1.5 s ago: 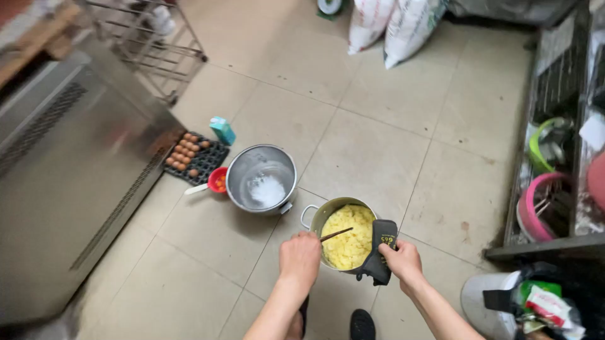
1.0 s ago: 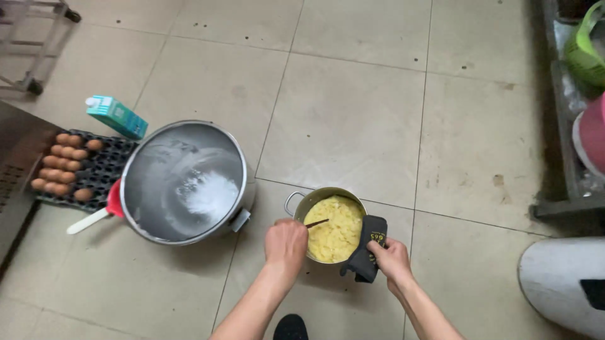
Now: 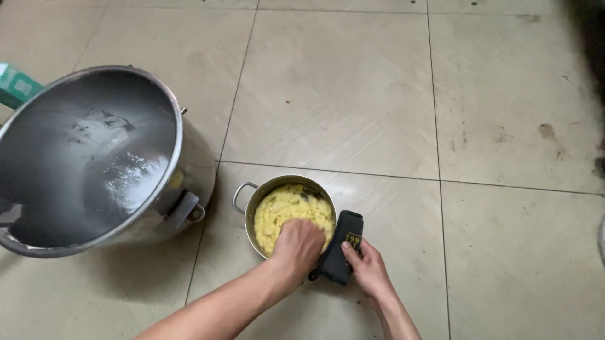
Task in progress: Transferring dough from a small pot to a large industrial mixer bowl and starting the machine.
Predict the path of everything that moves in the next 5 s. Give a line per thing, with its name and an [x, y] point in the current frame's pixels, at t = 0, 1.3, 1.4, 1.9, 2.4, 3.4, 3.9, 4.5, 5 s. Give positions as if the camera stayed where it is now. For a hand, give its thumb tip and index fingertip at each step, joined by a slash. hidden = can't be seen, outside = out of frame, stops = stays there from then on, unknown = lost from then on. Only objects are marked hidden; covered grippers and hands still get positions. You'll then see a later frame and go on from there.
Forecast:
small steel pot of yellow dough: [290, 218] [291, 199] [290, 197] [287, 207] [287, 209] [280, 213] [276, 210] [280, 209] [280, 214]
pair of wooden chopsticks: hidden [258, 178] [261, 186] [278, 232] hidden hidden hidden hidden [256, 242]
black pot holder with yellow print: [341, 247] [338, 223] [342, 218] [342, 221] [335, 232] [332, 230] [330, 227] [333, 230] [330, 234]
left hand: [306, 240]/[309, 255] [262, 183]/[264, 189] [293, 207]/[295, 209] [269, 224]/[270, 230] [263, 190]/[270, 196] [272, 201]/[270, 224] [283, 237]/[278, 253] [320, 199]/[304, 203] [236, 235]/[241, 227]
right hand: [344, 244]/[339, 238] [336, 216]/[337, 216] [337, 212]/[340, 213] [333, 218]/[339, 215] [329, 228]/[332, 227] [334, 224]/[330, 222] [335, 222]/[330, 222] [338, 221]/[328, 224] [335, 226]/[326, 231]

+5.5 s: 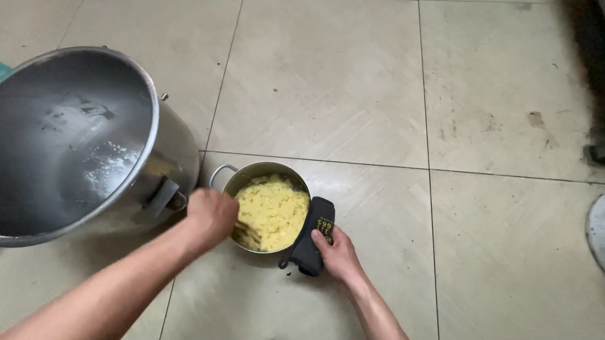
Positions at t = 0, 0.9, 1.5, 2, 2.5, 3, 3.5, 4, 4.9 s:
pair of wooden chopsticks: [241, 229] [264, 182] [250, 182] [243, 199] [236, 218] [240, 209] [245, 201] [249, 193] [288, 219]
black pot holder with yellow print: [312, 236] [325, 226] [321, 224] stops
left hand: [226, 220]/[218, 224] [268, 195]/[271, 216] [237, 184]/[238, 199] [287, 231]/[272, 245] [231, 212]/[215, 216] [256, 187]/[251, 190] [280, 238]/[268, 251] [239, 196]/[235, 206] [274, 225]/[274, 237]
right hand: [315, 230]/[314, 230] [329, 218]/[321, 221] [324, 217]/[318, 220] stops

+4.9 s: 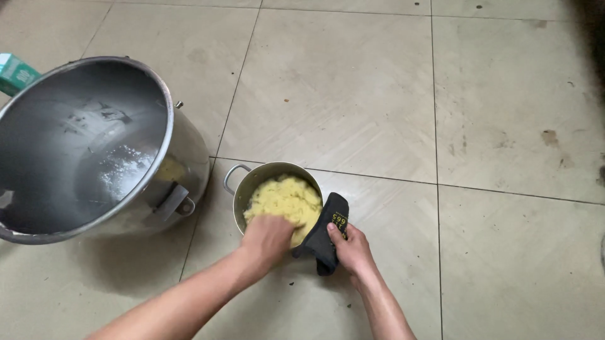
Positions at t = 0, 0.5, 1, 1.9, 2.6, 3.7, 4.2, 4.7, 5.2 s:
pair of wooden chopsticks: [295, 226] [254, 216] [287, 203] [254, 235] [258, 232] [253, 227] [269, 181] [286, 244] [264, 191]
black pot holder with yellow print: [326, 233] [329, 235] [315, 239] [328, 236] [326, 238] [322, 234] [324, 232] stops
left hand: [281, 231]/[281, 243] [248, 219]/[228, 222] [281, 208]/[280, 215] [243, 225]/[230, 231] [250, 231]/[240, 234] [235, 219]/[236, 222] [255, 186]/[256, 193] [271, 249]/[269, 252] [250, 193]/[251, 199]
right hand: [330, 225]/[325, 229] [332, 227]/[328, 231] [321, 235]/[322, 244] [332, 229]/[326, 230] [330, 231]/[324, 231] [323, 227]/[327, 233] [326, 227]/[330, 232] [326, 226]/[329, 231] [325, 224]/[329, 225]

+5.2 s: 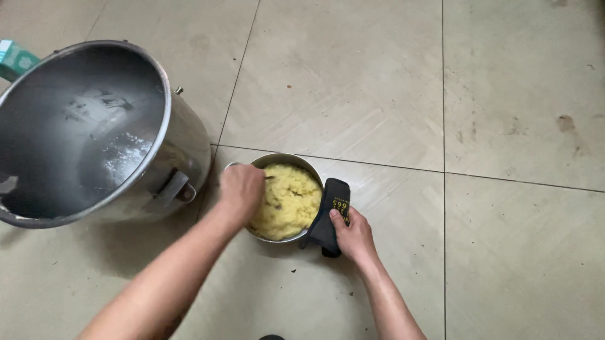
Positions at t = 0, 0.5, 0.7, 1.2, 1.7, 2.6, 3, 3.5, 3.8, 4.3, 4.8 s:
pair of wooden chopsticks: [267, 178] [296, 221] [256, 172] [265, 202] [275, 234] [265, 173] [284, 189] [264, 220] [273, 225] [236, 201] [231, 218]
left hand: [252, 181]/[254, 186] [280, 226]/[281, 231] [237, 176]/[239, 177] [286, 195]/[285, 197] [259, 227]/[259, 232] [249, 182]/[251, 186] [266, 197]/[269, 204] [245, 214]/[247, 221] [256, 224]/[256, 230] [208, 209]/[210, 214] [206, 237]/[206, 237]

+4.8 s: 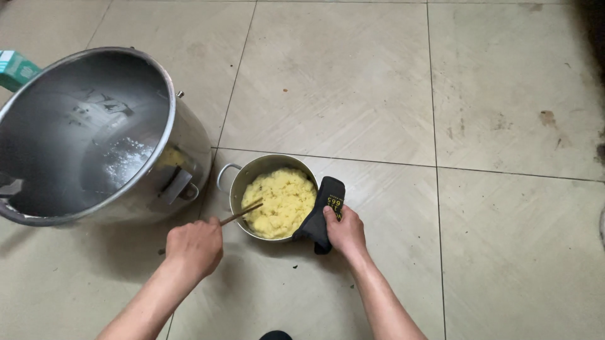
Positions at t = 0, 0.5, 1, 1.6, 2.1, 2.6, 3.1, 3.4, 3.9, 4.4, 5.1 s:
small steel pot of yellow dough: [274, 197] [275, 196] [274, 198] [260, 194] hidden hidden hidden hidden hidden hidden hidden
pair of wooden chopsticks: [233, 217] [243, 185] [236, 206] [219, 199] outside hidden hidden hidden hidden hidden hidden
black pot holder with yellow print: [322, 214] [323, 213] [322, 215] [357, 236] hidden hidden hidden hidden hidden hidden hidden
left hand: [209, 237]/[209, 237] [214, 214]/[218, 208] [212, 223]/[212, 226] [192, 218]/[191, 244] unknown
right hand: [324, 208]/[330, 213] [324, 207]/[329, 214] [323, 209]/[328, 218] [369, 221]/[359, 226] unknown

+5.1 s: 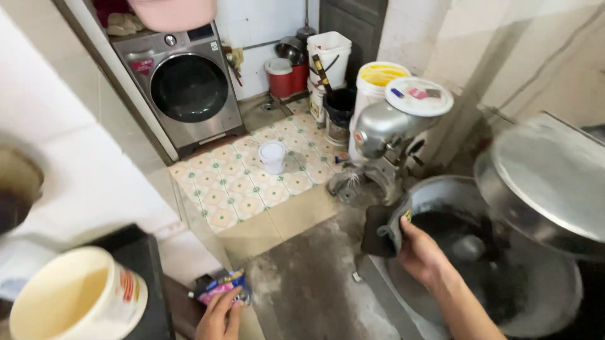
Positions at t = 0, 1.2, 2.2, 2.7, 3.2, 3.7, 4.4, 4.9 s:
black pot holder with yellow print: [386, 228] [310, 56] [314, 20] [300, 18] [296, 52] [296, 56] [316, 54] [302, 88]
white plastic dough scraper: hidden hidden hidden hidden hidden [277, 49] [284, 46] [321, 57]
left hand: [238, 302]/[240, 287] [241, 51]/[244, 48] [264, 33]/[267, 34] [269, 46]/[271, 50] [276, 71]/[275, 72] [273, 50]/[275, 49] [281, 44]/[281, 43] [322, 51]/[332, 50]
right hand: [400, 219]/[393, 216] [318, 50]/[314, 53] [319, 14]/[316, 17] [304, 14]/[303, 20] [299, 45]/[300, 53] [300, 51]/[299, 58] [318, 52]/[321, 57] [301, 86]/[309, 90]

